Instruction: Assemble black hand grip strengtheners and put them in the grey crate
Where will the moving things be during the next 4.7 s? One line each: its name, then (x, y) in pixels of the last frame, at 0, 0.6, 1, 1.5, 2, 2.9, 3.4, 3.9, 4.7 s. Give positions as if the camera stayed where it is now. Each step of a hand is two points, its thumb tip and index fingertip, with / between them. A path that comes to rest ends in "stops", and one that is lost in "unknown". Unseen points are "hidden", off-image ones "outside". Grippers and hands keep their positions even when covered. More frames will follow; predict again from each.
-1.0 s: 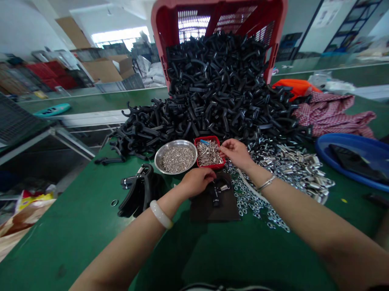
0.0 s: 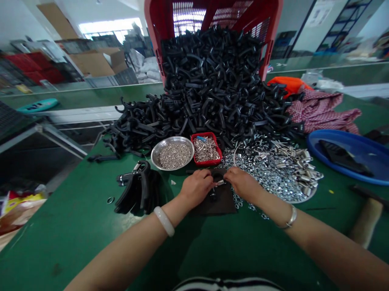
left hand: (215, 186)/(211, 181) (216, 204)/(213, 180) (215, 204)/(212, 181) (215, 203)/(213, 180) (215, 202)/(211, 178) (207, 173)/(201, 166) (207, 173)/(203, 166) unknown
right hand: (229, 179)/(225, 181) (227, 177)/(224, 181) (223, 177)/(221, 178) (224, 179)/(221, 178) (229, 187)/(222, 178) (216, 163)/(220, 163) (208, 144)/(208, 145) (182, 156)/(182, 156) (201, 155)/(197, 155)

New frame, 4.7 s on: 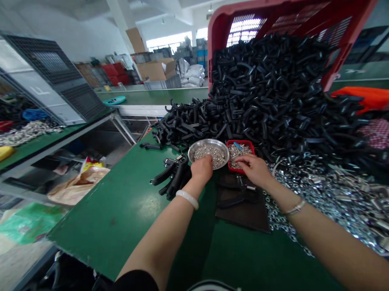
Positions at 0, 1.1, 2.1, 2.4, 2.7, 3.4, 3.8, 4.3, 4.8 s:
small metal pin: (235, 161) hidden (243, 176) hidden hidden hidden hidden hidden (245, 184)
left hand: (212, 161)/(211, 161) (238, 180)/(236, 181) (241, 175)/(239, 178) (231, 173)/(234, 173) (229, 178)/(231, 175) (232, 181)/(234, 182) (232, 181)/(233, 181) (232, 181)/(233, 183) (239, 182)/(239, 182)
right hand: (239, 162)/(234, 161) (262, 189)/(255, 187) (249, 180)/(246, 181) (247, 189)/(244, 188) (247, 190)/(245, 189) (247, 190)/(244, 191) (245, 187)/(245, 189) (242, 186)/(245, 190) (247, 187)/(249, 188)

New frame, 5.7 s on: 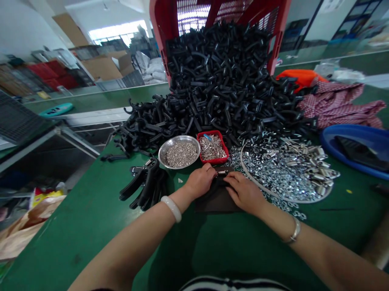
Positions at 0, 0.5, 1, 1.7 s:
wooden-handled hammer: (380, 245) (380, 245) outside (250, 200)
left hand: (214, 175)/(214, 174) (211, 179)/(218, 173) (215, 192)/(220, 177) (211, 192)/(219, 178)

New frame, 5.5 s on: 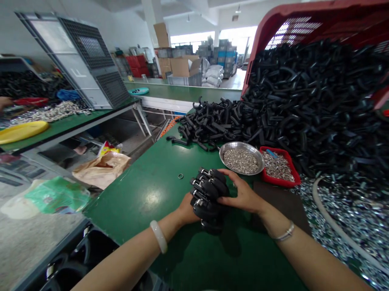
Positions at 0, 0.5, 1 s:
bunch of black hand grip strengtheners: (208, 198) (209, 198) (215, 188)
right hand: (218, 201)/(217, 173) (220, 168)/(211, 169) (227, 204)/(228, 186)

